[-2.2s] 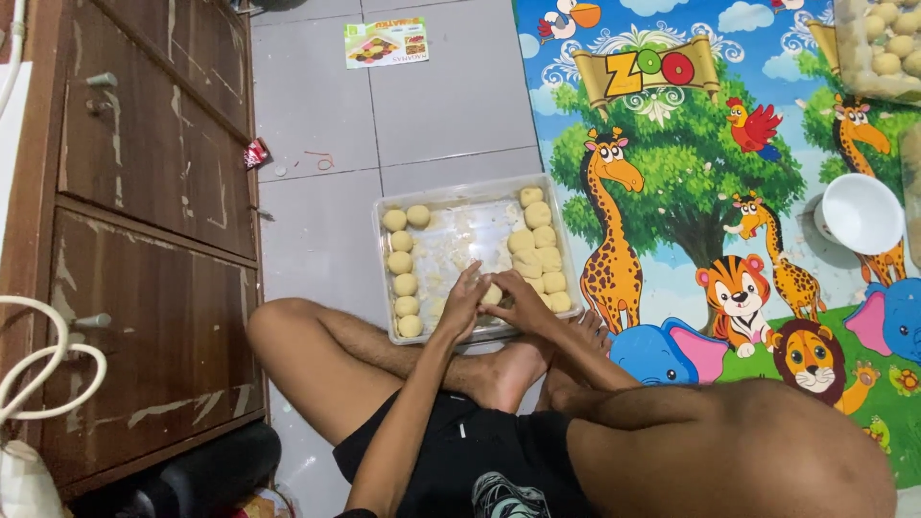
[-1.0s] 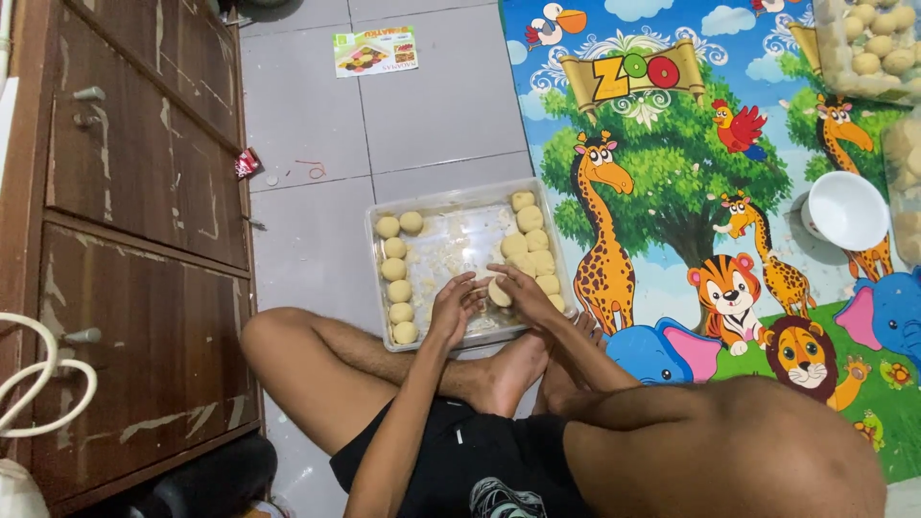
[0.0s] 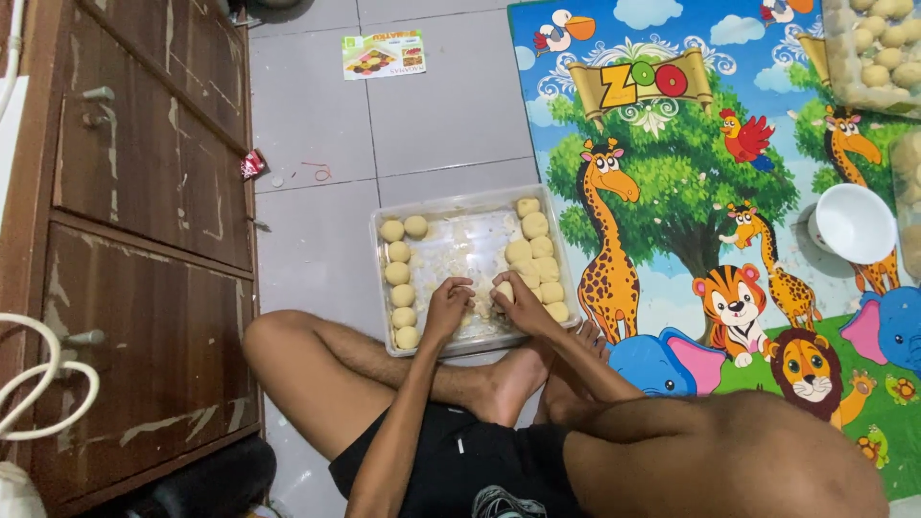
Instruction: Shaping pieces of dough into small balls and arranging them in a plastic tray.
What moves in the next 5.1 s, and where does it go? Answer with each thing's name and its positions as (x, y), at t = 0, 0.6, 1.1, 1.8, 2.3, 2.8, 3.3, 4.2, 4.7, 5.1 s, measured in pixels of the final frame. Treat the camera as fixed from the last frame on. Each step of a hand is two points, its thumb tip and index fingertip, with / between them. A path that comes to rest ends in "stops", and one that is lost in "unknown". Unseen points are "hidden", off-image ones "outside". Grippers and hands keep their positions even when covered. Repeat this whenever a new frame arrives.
yellow dough ball: (504, 292) (510, 297) (461, 309) (454, 291) (465, 284) (452, 295) (442, 309) (497, 300) (504, 286) (505, 301)
left hand: (465, 291)/(470, 282) (452, 282)/(459, 277) (454, 278)/(466, 291) (442, 281)/(450, 274) (458, 290)/(456, 274) (451, 277)/(460, 278) (439, 275)/(445, 300) (456, 280)/(466, 272) (448, 283)/(461, 272) (448, 284)/(459, 272)
right hand: (491, 294)/(494, 282) (503, 278)/(505, 301) (482, 304)/(468, 293) (531, 436)/(484, 398) outside/(731, 515) (514, 489)/(509, 484) (476, 305)/(470, 290) (486, 269)/(496, 299) (500, 262)/(490, 274) (492, 271)/(495, 295)

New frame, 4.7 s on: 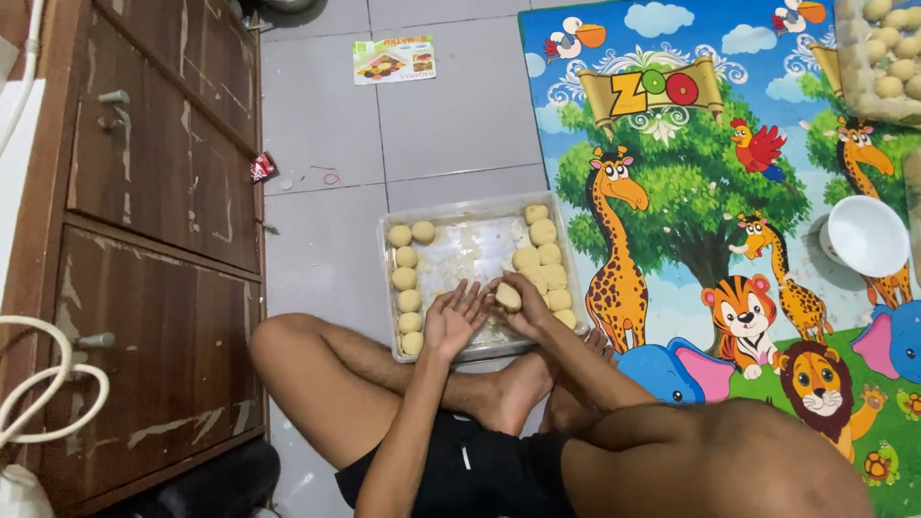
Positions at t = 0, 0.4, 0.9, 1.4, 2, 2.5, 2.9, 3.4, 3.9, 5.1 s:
yellow dough ball: (508, 296) (508, 311) (518, 305) (516, 299) (527, 308) (508, 306) (490, 304) (492, 304) (494, 304) (486, 308)
left hand: (452, 291)/(465, 280) (452, 293)/(464, 280) (451, 294)/(462, 281) (450, 293)/(461, 283) (454, 293)/(465, 284) (459, 274)/(482, 266) (472, 280)/(490, 276) (442, 271)/(481, 246) (449, 274)/(490, 249) (409, 271)/(472, 260)
right hand: (504, 272)/(494, 283) (496, 281)/(499, 306) (524, 275)/(511, 287) (524, 283)/(520, 289) (525, 275)/(523, 293) (472, 320)/(460, 294) (473, 312)/(459, 260) (474, 355)/(445, 286) (478, 333)/(451, 262) (463, 352)/(430, 275)

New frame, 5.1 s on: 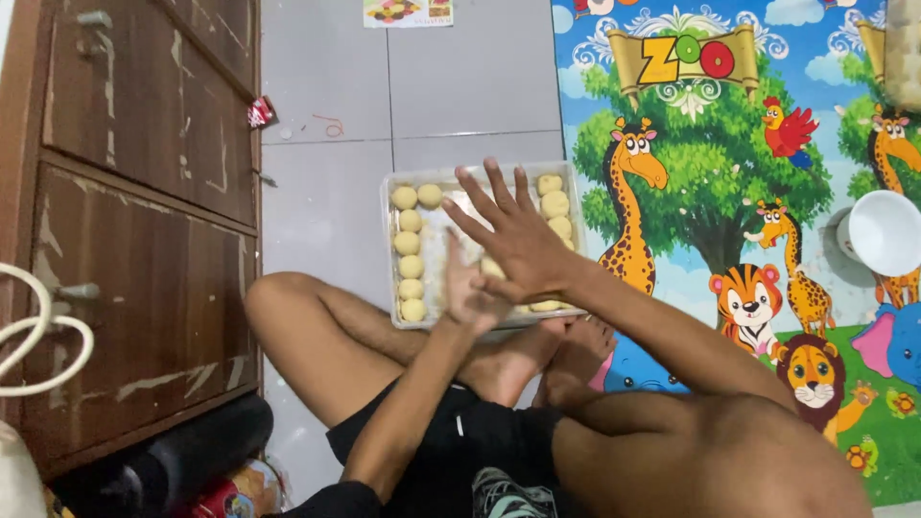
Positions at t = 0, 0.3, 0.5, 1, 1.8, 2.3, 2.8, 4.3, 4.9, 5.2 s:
yellow dough ball: (492, 266) (497, 261) hidden hidden hidden (474, 256) (466, 250) (442, 210) (437, 209) (434, 202)
left hand: (412, 218)/(481, 213) (414, 227)/(476, 216) (426, 214)/(488, 201) (463, 224)/(492, 199) (445, 220)/(486, 199) (459, 208)/(505, 202) (457, 210)/(487, 223) (452, 220)/(444, 194) (438, 219)/(432, 196) (436, 215)/(431, 192)
right hand: (466, 312)/(436, 227) (466, 296)/(442, 215) (472, 305)/(440, 230) (477, 242)/(463, 190) (477, 290)/(445, 221) (483, 278)/(473, 235) (479, 274)/(468, 234) (486, 263)/(495, 220) (490, 268)/(498, 228) (490, 267)/(497, 232)

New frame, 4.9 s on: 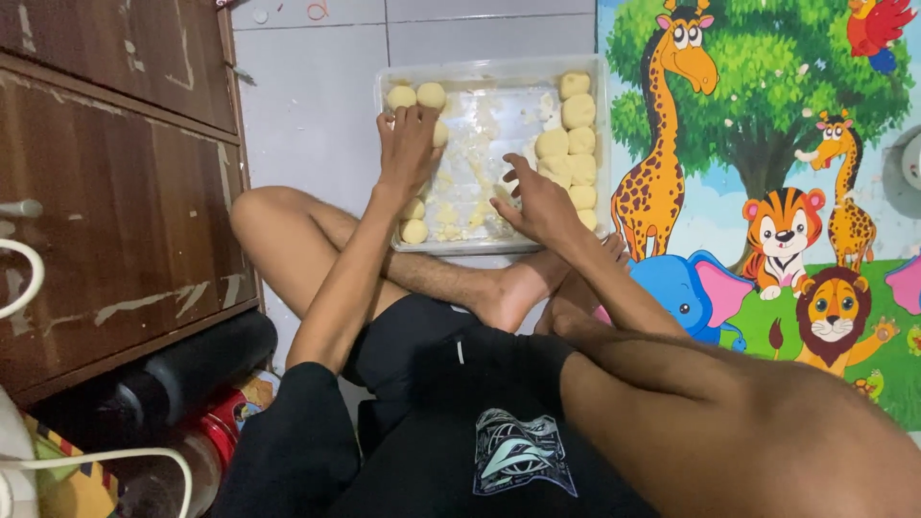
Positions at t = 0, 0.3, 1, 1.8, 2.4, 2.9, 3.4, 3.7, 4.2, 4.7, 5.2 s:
clear plastic tray: (494, 154) (494, 154) (494, 154) (490, 150) (480, 105) (463, 20) (463, 20) (452, 15) (458, 112) (467, 131) (466, 146)
yellow dough ball: (435, 132) (434, 123) (433, 122) (410, 101) stops
yellow dough piece: (553, 144) (553, 144) (553, 144) (546, 140) (577, 74) (765, 159) (832, 130) (673, 45) (507, 154) (493, 159) (482, 176)
left hand: (441, 144)/(435, 116) (440, 138)/(434, 111) (435, 138)/(435, 116) (388, 159)/(378, 136) (377, 109)/(365, 83) (290, 38)/outside (497, 144)/(488, 108) (476, 131)/(465, 91) (461, 211)/(469, 197) (453, 187)/(458, 187) (461, 177)/(455, 195)
right hand: (497, 203)/(509, 157) (497, 202)/(507, 162) (501, 205)/(510, 167) (537, 148)/(556, 128) (567, 85)/(587, 75) (740, 168)/(767, 148) (841, 110)/(867, 90) (661, 47)/(681, 15) (494, 155)/(503, 142) (477, 159)/(474, 153) (469, 169)/(471, 190)

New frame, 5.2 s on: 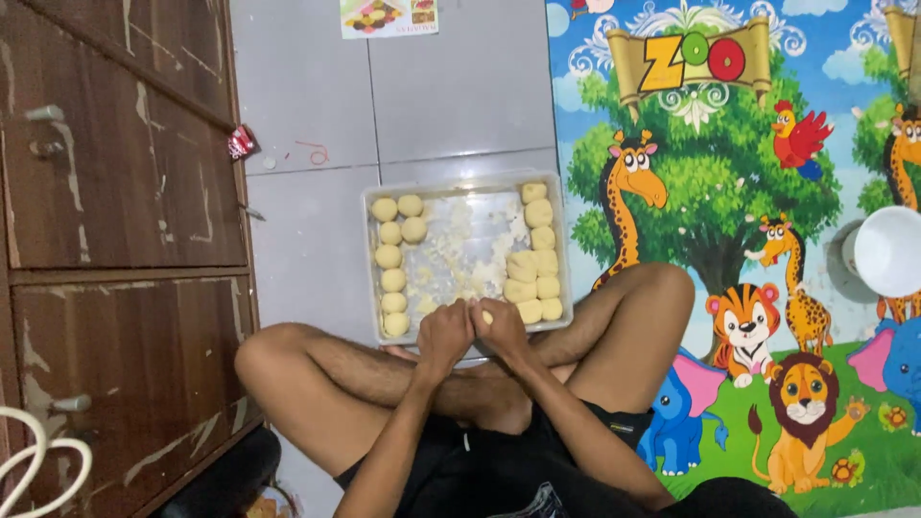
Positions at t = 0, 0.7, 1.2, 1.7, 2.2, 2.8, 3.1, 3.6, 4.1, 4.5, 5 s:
yellow dough piece: (486, 315) (480, 300) (485, 300) (492, 306) (507, 310) (511, 304) (499, 309) (501, 309) (483, 306) (492, 312) (496, 323)
left hand: (465, 305)/(461, 319) (470, 319)/(468, 327) (468, 313)/(466, 322) (469, 319)/(464, 330) (467, 325)/(461, 332) (470, 327)/(464, 337) (472, 324)/(466, 335) (473, 324)/(467, 335) (467, 327)/(466, 321) stops
right hand: (473, 301)/(476, 317) (471, 299)/(477, 286) (477, 291)/(483, 306) (486, 302)/(492, 283) (488, 298)/(487, 309) (507, 292)/(506, 281) (499, 290)/(486, 296) (483, 297)/(484, 312) (485, 304)/(478, 294) (484, 310)/(480, 305) (482, 306)/(485, 333)

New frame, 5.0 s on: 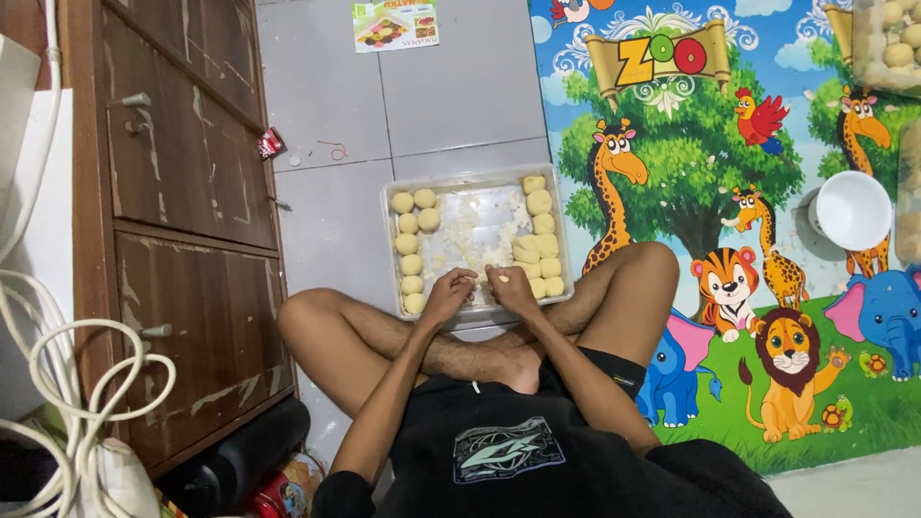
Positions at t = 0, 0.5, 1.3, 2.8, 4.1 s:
yellow dough piece: (501, 281) (495, 267) (486, 274) (468, 286) (474, 280)
right hand: (487, 265)/(491, 290) (487, 267)/(490, 249) (483, 284)/(472, 267) (470, 293)/(482, 295) (476, 281)/(477, 278)

